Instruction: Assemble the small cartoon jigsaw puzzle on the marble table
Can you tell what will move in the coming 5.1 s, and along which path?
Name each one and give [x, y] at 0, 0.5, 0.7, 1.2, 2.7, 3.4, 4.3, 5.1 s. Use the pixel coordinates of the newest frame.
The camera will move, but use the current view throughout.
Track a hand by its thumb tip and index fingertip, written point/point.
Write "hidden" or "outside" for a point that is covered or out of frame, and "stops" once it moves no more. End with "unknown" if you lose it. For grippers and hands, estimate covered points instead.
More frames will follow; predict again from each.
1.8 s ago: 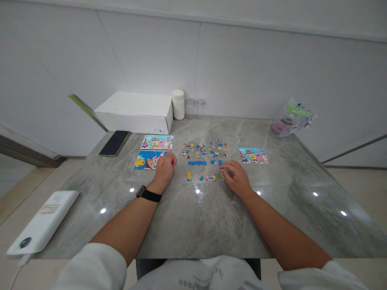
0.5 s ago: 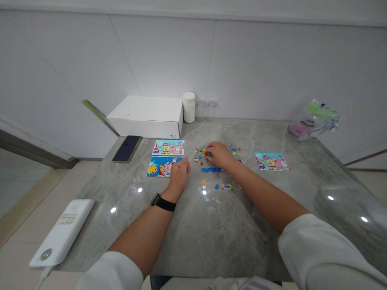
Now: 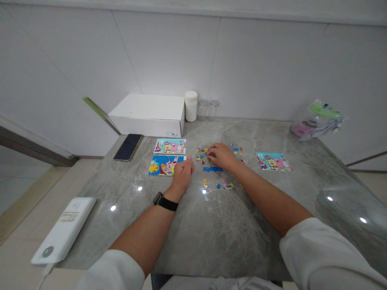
yellow and blue edge puzzle piece: [209, 155] [209, 156] [209, 156] [206, 155] [211, 170] [212, 170] [204, 171] [204, 176]
left hand: [191, 155]/[190, 174] [192, 154]/[191, 174] [192, 155]/[191, 174] [194, 157]/[194, 176] [212, 173]/[210, 172] [211, 171]/[208, 173] [206, 182]/[200, 179] [205, 183]/[201, 181]
right hand: [208, 156]/[208, 156] [208, 160]/[207, 157] [208, 160]/[207, 158] [208, 160]/[206, 158] [214, 173]/[212, 170] [214, 173]/[213, 174] [208, 171]/[206, 172] [207, 175]/[205, 176]

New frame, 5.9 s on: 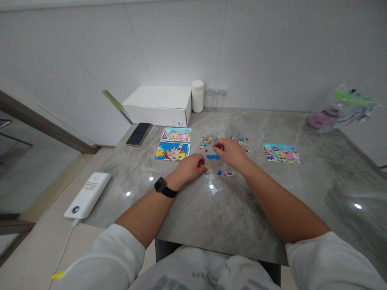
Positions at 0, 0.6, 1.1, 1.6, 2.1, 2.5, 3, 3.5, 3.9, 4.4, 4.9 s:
left hand: [207, 169]/[204, 165] [207, 163]/[203, 164] [201, 149]/[195, 160] [199, 151]/[203, 146] [204, 157]/[208, 148] stops
right hand: [214, 148]/[212, 150] [226, 138]/[224, 138] [243, 129]/[241, 129] [237, 141]/[236, 142] [236, 148]/[228, 146] [230, 151]/[223, 150] [228, 146]/[224, 145] [223, 145]/[225, 143] [226, 143]/[225, 142] [232, 137]/[230, 137] [225, 144]/[225, 142]

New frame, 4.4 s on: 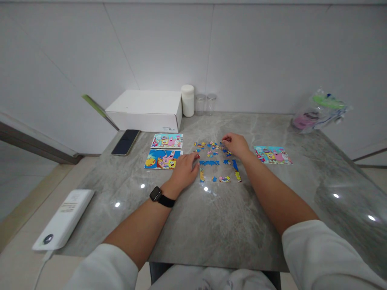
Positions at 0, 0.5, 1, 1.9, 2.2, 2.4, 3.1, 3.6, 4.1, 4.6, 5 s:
small blue puzzle piece: hidden [220, 144] [224, 144] [207, 163] [206, 163] [208, 164] [207, 166] hidden hidden hidden hidden
left hand: [198, 164]/[200, 155] [198, 164]/[200, 155] [199, 164]/[201, 156] [207, 163]/[204, 168] [205, 162]/[203, 167] [206, 165]/[205, 169] [207, 166]/[207, 170] [208, 171]/[210, 168] [209, 175]/[211, 173] [214, 184]/[215, 184] [213, 184]/[215, 185]
right hand: [224, 141]/[222, 141] [218, 148]/[218, 146] [223, 147]/[222, 146] [219, 165]/[213, 166] [213, 166]/[211, 162] [214, 167]/[207, 163] [212, 170]/[207, 166] [232, 155]/[227, 150] [223, 175]/[221, 171] [221, 179]/[218, 175] [219, 179]/[217, 176]

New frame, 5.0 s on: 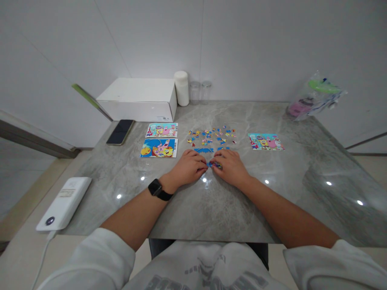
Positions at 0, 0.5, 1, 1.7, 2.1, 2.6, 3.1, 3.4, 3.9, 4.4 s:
left hand: [207, 169]/[208, 170] [206, 170]/[207, 170] [207, 171]/[211, 169] [208, 173]/[212, 170] [209, 174]/[213, 171] [208, 173]/[211, 170] [187, 147]/[194, 143] [185, 144]/[191, 143] [192, 150]/[195, 148] [190, 148]/[193, 149]
right hand: [213, 165]/[211, 163] [212, 166]/[210, 163] [216, 167]/[215, 164] [218, 167]/[217, 165] [217, 167]/[217, 165] [219, 165]/[219, 163] [228, 154]/[225, 153] [223, 158]/[221, 158] [213, 167]/[211, 164] [216, 162]/[214, 160]

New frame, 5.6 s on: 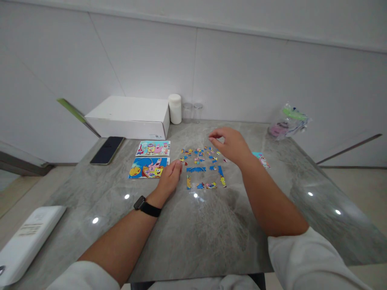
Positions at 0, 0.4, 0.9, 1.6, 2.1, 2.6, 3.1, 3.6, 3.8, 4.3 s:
right hand: [210, 140]/[208, 140] [201, 149]/[200, 146] [201, 151]/[200, 150] [205, 146]/[204, 145] [191, 155]/[190, 152] [192, 156]/[190, 154] stops

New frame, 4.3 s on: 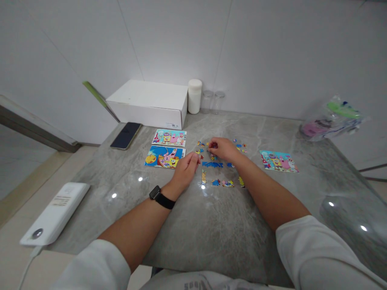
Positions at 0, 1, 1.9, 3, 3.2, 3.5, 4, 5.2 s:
mostly yellow puzzle piece: [209, 145] [210, 161] [202, 169] [204, 177] [204, 177] [204, 178] [204, 179] [208, 181]
left hand: [197, 154]/[199, 164] [210, 166]/[205, 171] [204, 171]/[203, 171] [202, 179]/[203, 174] [202, 179]/[203, 175] [201, 179]/[203, 175] [202, 180]/[204, 175] [205, 184]/[207, 183]
right hand: [210, 149]/[209, 148] [211, 161]/[211, 162] [214, 173]/[213, 173] [208, 180]/[206, 180] [208, 181]/[206, 180] [207, 185]/[207, 181] [208, 183]/[207, 180] [214, 184]/[213, 181]

